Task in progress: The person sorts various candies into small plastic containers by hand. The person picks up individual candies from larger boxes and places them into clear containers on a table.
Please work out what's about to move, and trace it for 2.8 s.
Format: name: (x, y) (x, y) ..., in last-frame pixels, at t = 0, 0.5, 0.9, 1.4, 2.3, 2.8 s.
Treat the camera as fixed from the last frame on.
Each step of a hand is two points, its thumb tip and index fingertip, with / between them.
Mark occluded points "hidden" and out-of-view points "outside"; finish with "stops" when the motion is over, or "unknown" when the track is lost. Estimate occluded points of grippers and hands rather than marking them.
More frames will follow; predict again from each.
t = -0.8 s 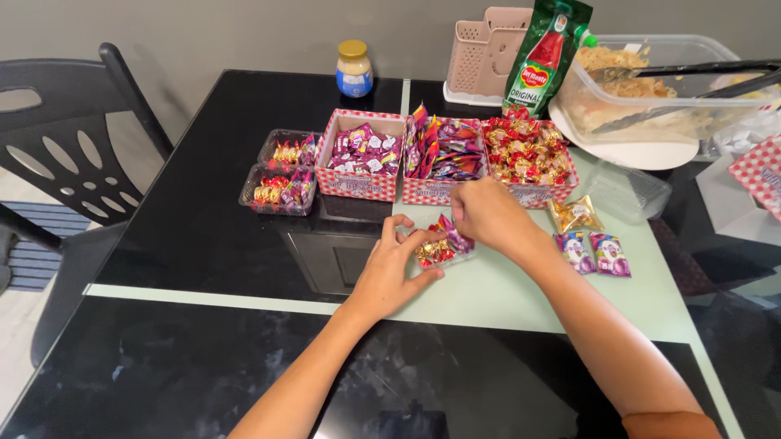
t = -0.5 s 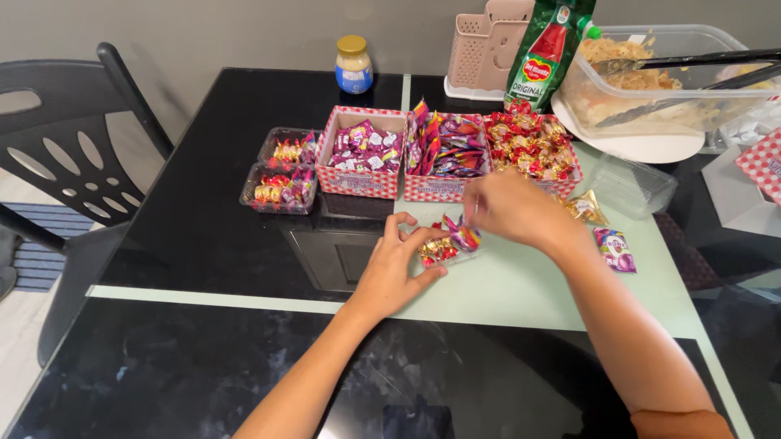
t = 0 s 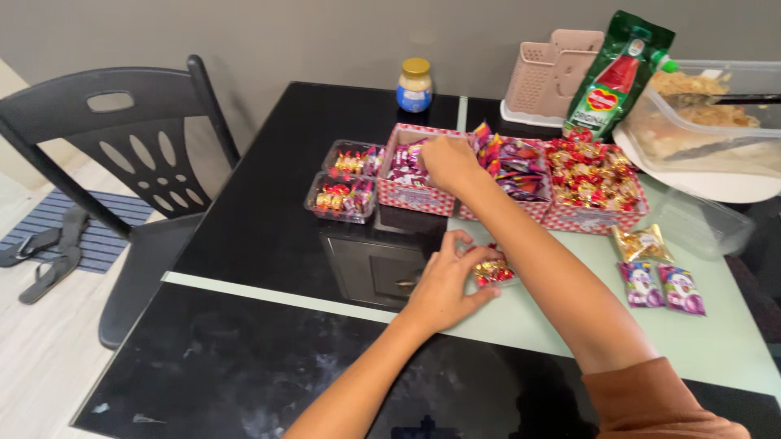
small clear plastic container of candies: (493, 268) (493, 268) (493, 268) (493, 268) (501, 268) (414, 247)
small purple and white wrapped candy: hidden (491, 192) (537, 247) (537, 240) (525, 261) hidden
left hand: (495, 296)/(497, 258) (495, 294)/(498, 253) (501, 297)/(503, 254) (501, 295)/(503, 255) (502, 294)/(497, 244) (402, 283)/(392, 211)
right hand: (431, 170)/(425, 166) (490, 205)/(501, 189) (538, 258)/(536, 247) (552, 262)/(551, 261) (527, 253)/(519, 243) (504, 241)/(497, 223)

